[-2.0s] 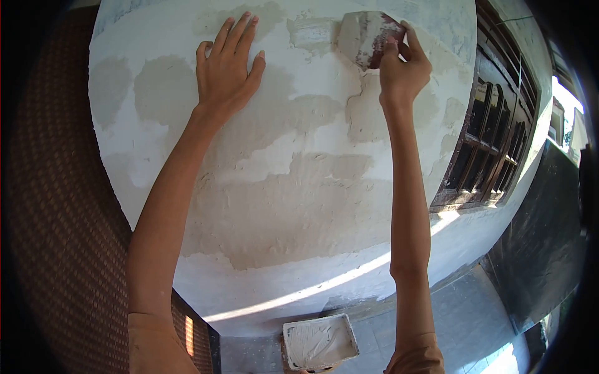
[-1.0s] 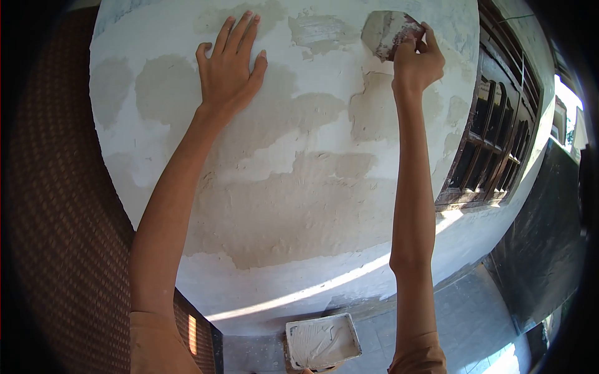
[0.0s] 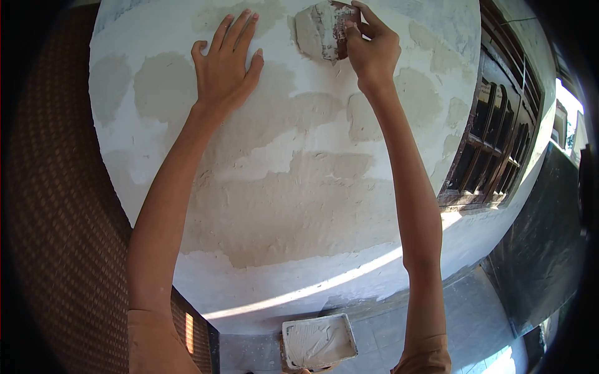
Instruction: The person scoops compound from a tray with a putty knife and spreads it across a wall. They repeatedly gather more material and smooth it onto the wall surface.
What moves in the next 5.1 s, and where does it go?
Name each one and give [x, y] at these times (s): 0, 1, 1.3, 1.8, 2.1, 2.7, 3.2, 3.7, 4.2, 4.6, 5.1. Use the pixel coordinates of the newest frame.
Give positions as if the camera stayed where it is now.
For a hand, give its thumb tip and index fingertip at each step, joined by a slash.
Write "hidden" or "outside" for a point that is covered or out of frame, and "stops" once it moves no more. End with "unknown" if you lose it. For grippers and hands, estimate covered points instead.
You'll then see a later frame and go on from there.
red putty knife: [327, 31] [383, 34] [392, 35] [382, 30] [382, 41] [312, 267] [307, 343] [299, 344] [291, 345] [296, 364] [296, 365]
left hand: [253, 52]/[256, 17] [255, 52]/[258, 17] [253, 51]/[258, 18] [254, 55]/[251, 19] [254, 58]/[249, 23] [230, 274]/[217, 254] [271, 366]/[263, 360] [289, 365]/[286, 364] [289, 365]/[287, 364] [288, 366]/[292, 365] [289, 366]/[294, 365]
right hand: [358, 27]/[364, 6] [395, 37]/[407, 22] [407, 39]/[418, 26] [401, 33]/[410, 19] [399, 42]/[407, 30] [322, 265]/[326, 249] [309, 341]/[308, 337] [298, 327]/[291, 323] [298, 347]/[289, 344] [303, 364]/[294, 361] [302, 364]/[294, 362]

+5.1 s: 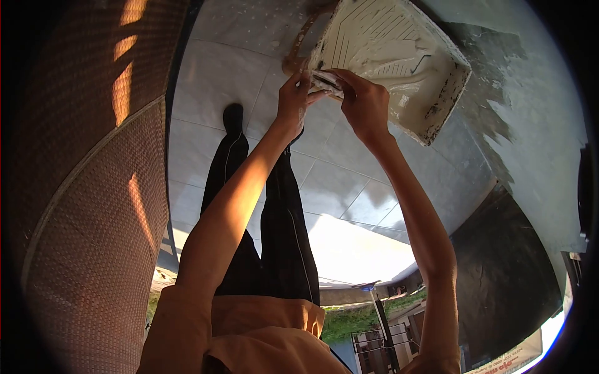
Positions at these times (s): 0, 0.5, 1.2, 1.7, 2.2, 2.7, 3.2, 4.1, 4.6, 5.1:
red putty knife: [329, 79] [338, 65] [522, 41] hidden hidden hidden hidden hidden hidden hidden
left hand: [307, 71]/[318, 72] [308, 70]/[314, 65] outside unknown
right hand: [345, 86]/[332, 70] [345, 55]/[340, 43] [553, 77]/[527, 26] unknown

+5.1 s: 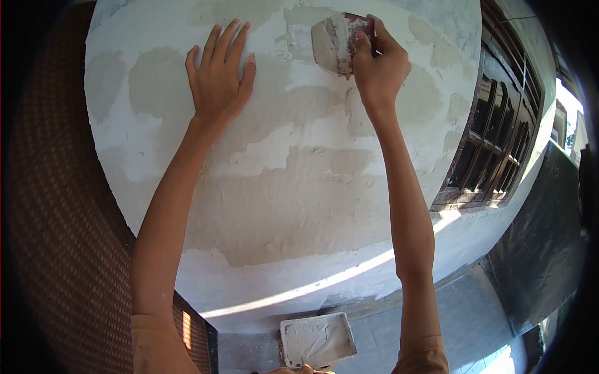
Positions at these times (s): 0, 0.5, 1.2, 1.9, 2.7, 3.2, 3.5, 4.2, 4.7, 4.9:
red putty knife: [342, 43] [391, 33] [392, 34] [380, 34] [354, 19] [322, 36] [349, 37] [359, 18] [320, 30] [381, 53]
right hand: [367, 36]/[376, 20] [408, 30]/[417, 19] [406, 31]/[416, 19] [390, 29]/[399, 21] [377, 15]/[387, 4] [344, 27]/[353, 14] [368, 35]/[378, 22] [379, 18]/[387, 9] [338, 19]/[352, 7] [399, 53]/[410, 44]

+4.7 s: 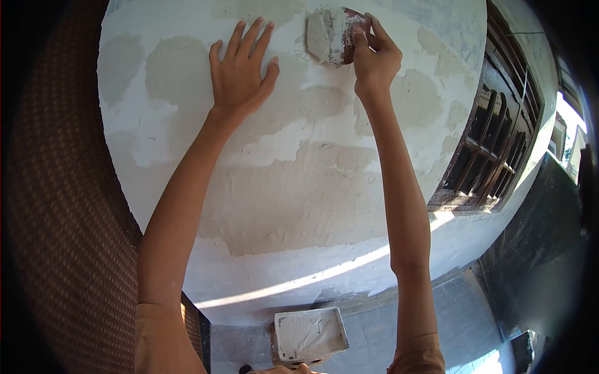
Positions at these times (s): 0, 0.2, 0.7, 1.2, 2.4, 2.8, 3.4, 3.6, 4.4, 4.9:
red putty knife: [337, 36] [390, 61] [352, 208] [312, 327] [294, 353] [296, 350] [303, 300] [314, 266] [387, 123] [339, 79]
left hand: [270, 59]/[273, 26] [270, 59]/[269, 25] [259, 198]/[252, 167] [267, 332]/[259, 321] [281, 358]/[279, 358] [282, 360]/[280, 358] [261, 320]/[253, 312] [256, 281]/[247, 263] [276, 108]/[279, 67] [271, 71]/[275, 37]
right hand: [355, 27]/[367, 16] [407, 62]/[417, 55] [366, 207]/[368, 197] [317, 323]/[318, 319] [297, 350]/[292, 348] [295, 345]/[292, 343] [313, 301]/[311, 295] [327, 270]/[322, 263] [405, 130]/[397, 121] [349, 100]/[349, 76]

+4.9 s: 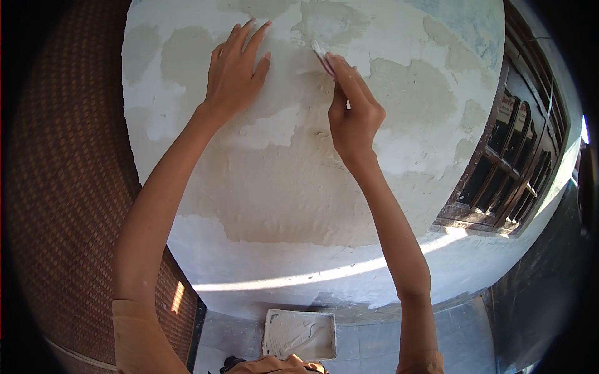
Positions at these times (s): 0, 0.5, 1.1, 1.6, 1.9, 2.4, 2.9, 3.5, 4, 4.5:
red putty knife: [325, 61] [300, 70] [319, 46] [360, 30] [366, 36] [330, 63] [370, 51] [347, 27] [349, 42] [337, 34]
left hand: [266, 57]/[270, 26] [260, 53]/[263, 18] [264, 43]/[269, 15] [261, 41]/[264, 13] [262, 44]/[262, 12] [263, 44]/[263, 12] [262, 45]/[265, 14] stops
right hand: [338, 83]/[332, 56] [306, 98]/[287, 77] [338, 46]/[343, 22] [371, 20]/[386, 6] [381, 30]/[394, 14] [349, 61]/[358, 41] [384, 49]/[397, 37] [364, 23]/[376, 9] [366, 42]/[378, 27] [357, 32]/[368, 19]

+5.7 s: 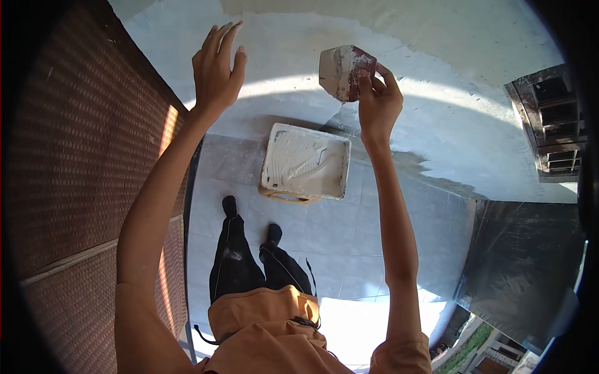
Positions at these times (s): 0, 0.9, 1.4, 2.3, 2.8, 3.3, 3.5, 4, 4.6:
red putty knife: [347, 73] [288, 174] [282, 180] [307, 121] hidden hidden hidden hidden hidden
left hand: [241, 48]/[242, 24] [258, 181]/[258, 186] [260, 182]/[262, 186] [264, 138]/[254, 117] unknown
right hand: [362, 71]/[366, 65] [291, 170]/[291, 164] [287, 178]/[283, 174] [320, 122]/[318, 116] unknown

